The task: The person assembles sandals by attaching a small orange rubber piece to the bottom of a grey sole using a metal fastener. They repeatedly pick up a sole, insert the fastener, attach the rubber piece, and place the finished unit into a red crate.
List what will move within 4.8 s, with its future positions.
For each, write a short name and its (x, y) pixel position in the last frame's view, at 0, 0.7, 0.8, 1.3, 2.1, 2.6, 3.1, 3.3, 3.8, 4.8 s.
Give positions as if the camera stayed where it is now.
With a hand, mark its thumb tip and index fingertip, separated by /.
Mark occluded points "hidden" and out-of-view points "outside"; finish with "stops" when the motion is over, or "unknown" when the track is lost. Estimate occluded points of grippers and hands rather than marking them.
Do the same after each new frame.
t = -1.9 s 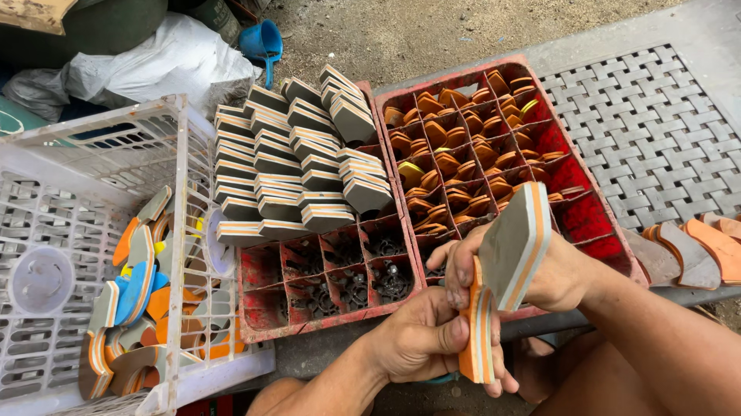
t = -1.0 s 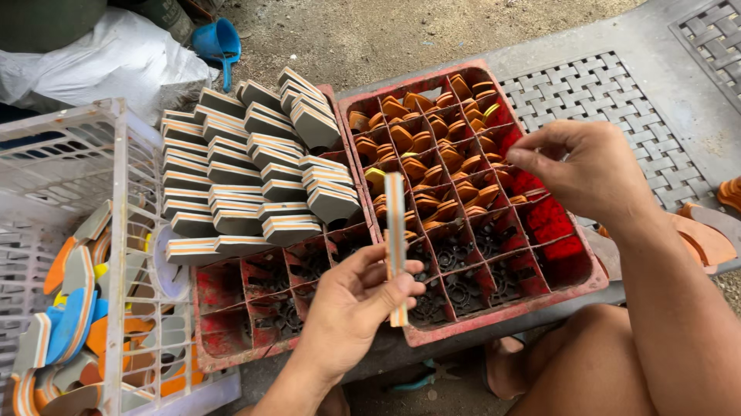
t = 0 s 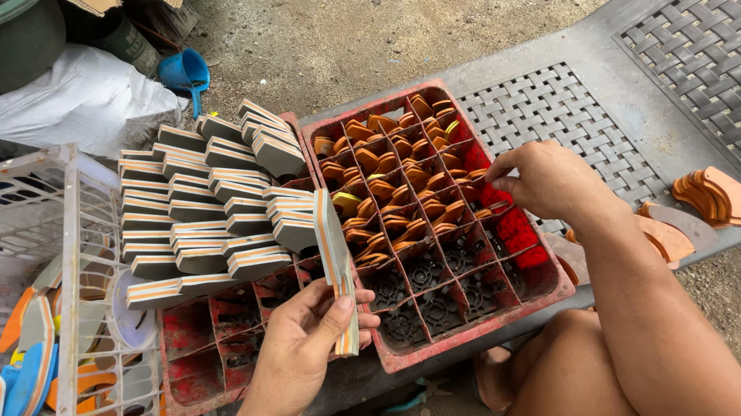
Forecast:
grey layered sole with orange heel: (336, 268) (332, 294) (333, 294) (337, 311) (342, 302) (328, 289) (308, 266) (313, 272) (336, 279) (348, 280)
curved orange rubber piece: hidden hidden hidden hidden hidden hidden (489, 187) (444, 230) (384, 310) (374, 318)
left hand: (345, 294)/(359, 279) (338, 307)/(346, 290) (343, 312)/(344, 297) (347, 331)/(351, 311) (345, 313)/(345, 294) (330, 309)/(344, 288) (325, 294)/(347, 288) (334, 307)/(350, 292) (357, 325)/(363, 284) (368, 330)/(370, 284)
right hand: (499, 186)/(493, 181) (487, 199)/(472, 188) (484, 197)/(469, 188) (482, 203)/(472, 191) (476, 192)/(473, 187) (479, 190)/(485, 184) (476, 169)/(480, 148) (429, 233)/(422, 191) (383, 297)/(374, 267) (372, 304)/(369, 275)

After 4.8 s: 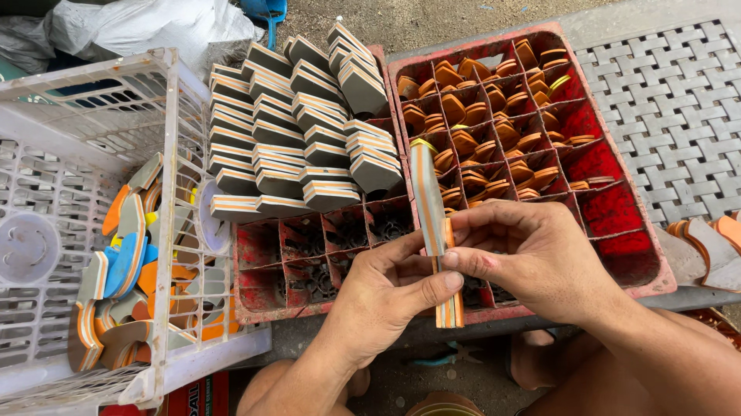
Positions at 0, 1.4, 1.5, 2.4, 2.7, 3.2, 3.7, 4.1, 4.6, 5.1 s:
grey layered sole with orange heel: (434, 229) (408, 232) (422, 243) (452, 192) (471, 207) (473, 208) (468, 207) (469, 205) (493, 248) (475, 248)
curved orange rubber piece: (454, 272) (436, 278) (443, 293) (449, 251) (458, 268) (461, 272) (467, 253) (463, 250) (464, 272) (465, 283)
left hand: (455, 280)/(454, 237) (436, 272)/(446, 233) (442, 292)/(444, 231) (466, 284)/(440, 226) (475, 320)/(460, 274) (478, 319)/(459, 280) (469, 279)/(442, 290) (469, 274)/(438, 288) (480, 282)/(471, 247) (467, 290)/(470, 273)
right hand: (457, 257)/(453, 229) (466, 317)/(428, 211) (462, 268)/(429, 222) (469, 229)/(476, 215) (487, 243)/(502, 234) (482, 247)/(503, 235) (480, 233)/(459, 207) (476, 231)/(455, 195) (467, 264)/(442, 230) (456, 261)/(440, 241)

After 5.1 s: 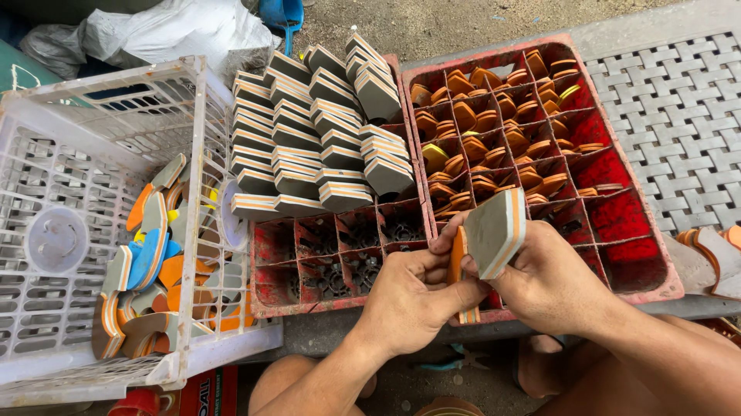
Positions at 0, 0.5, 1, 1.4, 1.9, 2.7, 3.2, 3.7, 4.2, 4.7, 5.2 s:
grey layered sole with orange heel: (486, 248) (541, 266) (477, 277) (329, 201) (164, 239) stops
curved orange rubber piece: (475, 283) (522, 311) (485, 320) (301, 256) (252, 261) (176, 267) stops
grey layered sole with orange stripe: (347, 200) (347, 200) (347, 200) (347, 200) (347, 200) (347, 200) (342, 201) (304, 176) (450, 252) (478, 239) (467, 234)
left hand: (476, 291)/(479, 275) (446, 252)/(516, 283) (473, 260)/(495, 270) (278, 244)/(291, 245) (171, 291)/(128, 280) (348, 214)/(319, 213) (349, 184)/(315, 211) (269, 152)/(263, 199) (453, 255)/(409, 264) (469, 271)/(483, 259) (457, 264)/(461, 251)
right hand: (466, 262)/(450, 242) (629, 185)/(524, 258) (523, 217)/(471, 267) (575, 140)/(569, 161) (598, 159)/(606, 151) (584, 189)/(592, 182) (578, 188)/(593, 183) (604, 178)/(621, 173) (490, 283)/(480, 237) (552, 199)/(542, 175) (584, 189)/(588, 182)

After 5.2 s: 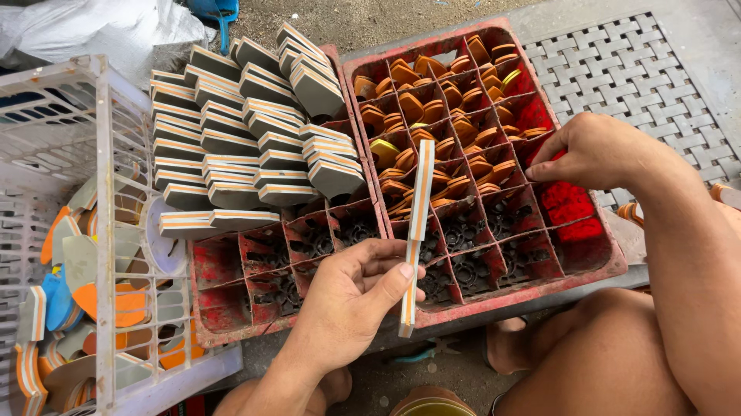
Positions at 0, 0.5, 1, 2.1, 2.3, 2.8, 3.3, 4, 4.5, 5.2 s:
grey layered sole with orange stripe: (416, 237) (413, 235) (416, 236) (385, 227) (368, 220) (403, 242) (382, 221) (393, 222) (386, 218) (371, 227)
curved brown rubber piece: hidden hidden hidden (448, 251) (425, 255) (438, 247) (423, 254) (413, 266) (415, 261) (404, 267)
left hand: (408, 269)/(414, 253) (405, 266)/(409, 250) (406, 267)/(409, 253) (388, 259)/(410, 244) (379, 250)/(401, 236) (407, 268)/(415, 243) (390, 249)/(401, 228) (396, 257)/(408, 232) (407, 269)/(416, 234) (399, 276)/(396, 241)
right hand: (534, 174)/(538, 167) (540, 172)/(534, 164) (562, 159)/(538, 150) (464, 191)/(450, 188) (413, 218)/(423, 207) (428, 257)/(425, 240) (425, 254)/(419, 216) (416, 253)/(409, 227) (413, 282)/(402, 186) (411, 334)/(393, 206)

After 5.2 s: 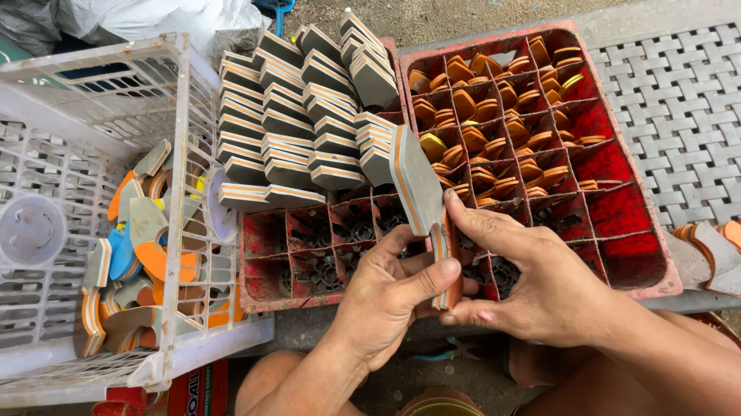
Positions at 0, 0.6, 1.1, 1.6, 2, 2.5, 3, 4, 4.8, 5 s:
grey layered sole with orange stripe: (425, 214) (417, 219) (434, 225) (497, 179) (493, 181) (498, 185) (505, 191) (452, 200) (439, 207) (450, 194)
curved brown rubber piece: (454, 257) (450, 269) (454, 286) (481, 237) (469, 239) (475, 241) (472, 238) (436, 243) (421, 254) (426, 244)
curved brown rubber piece: hidden hidden hidden hidden hidden hidden hidden hidden (603, 163) (626, 145)
left hand: (449, 264)/(446, 231) (443, 268)/(458, 248) (439, 279)/(471, 270) (488, 293)/(455, 213) (471, 288)/(449, 219) (453, 279)/(444, 218) (470, 253)/(443, 231) (453, 261)/(425, 220) (445, 268)/(420, 232) (456, 260)/(437, 228)
right hand: (454, 323)/(450, 195) (454, 324)/(445, 200) (472, 257)/(458, 195) (505, 211)/(519, 183) (515, 225)/(508, 189) (510, 233)/(512, 193) (498, 220)/(485, 192) (621, 170)/(614, 160) (646, 140)/(609, 152) (687, 106)/(671, 101)

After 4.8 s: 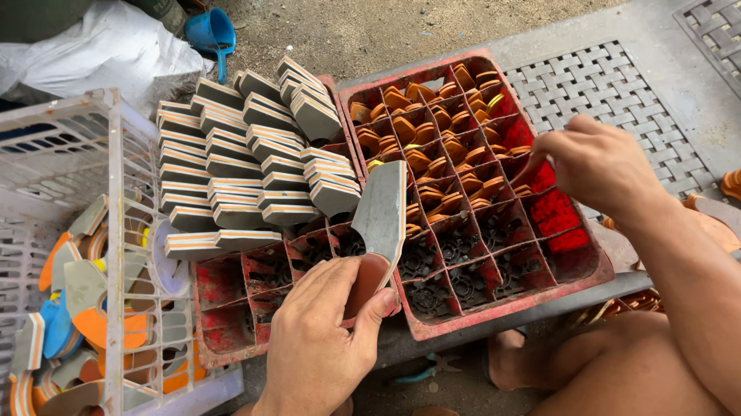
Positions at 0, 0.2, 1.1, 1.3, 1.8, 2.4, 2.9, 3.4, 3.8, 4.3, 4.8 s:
grey layered sole with orange stripe: (377, 235) (386, 221) (374, 225) (369, 224) (393, 224) (428, 230) (436, 239) (423, 233) (420, 232) (412, 235) (408, 238)
curved brown rubber piece: (367, 283) (370, 273) hidden hidden hidden hidden (420, 272) (411, 271) (409, 270) (402, 274) (400, 276)
curved brown rubber piece: (530, 169) (541, 153) (405, 265) (416, 257) (407, 265) (399, 282) (441, 289) (433, 286) (432, 286) (426, 289) (424, 292)
left hand: (391, 294)/(364, 262) (399, 285)/(381, 255) (384, 275)/(394, 253) (379, 276)/(392, 245) (404, 289)/(404, 244) (393, 288)/(415, 246) (418, 277)/(440, 263) (413, 275)/(438, 266) (411, 275)/(437, 274) (417, 283)/(434, 275) (416, 286)/(432, 280)
right hand: (561, 145)/(534, 158) (582, 114)/(568, 111) (421, 280)/(410, 224) (424, 258)/(413, 215) (414, 270)/(406, 227) (442, 231)/(435, 215) (421, 261)/(420, 215) (420, 258)/(430, 225) (418, 259)/(428, 229) (410, 261)/(416, 231) (406, 264)/(414, 240)

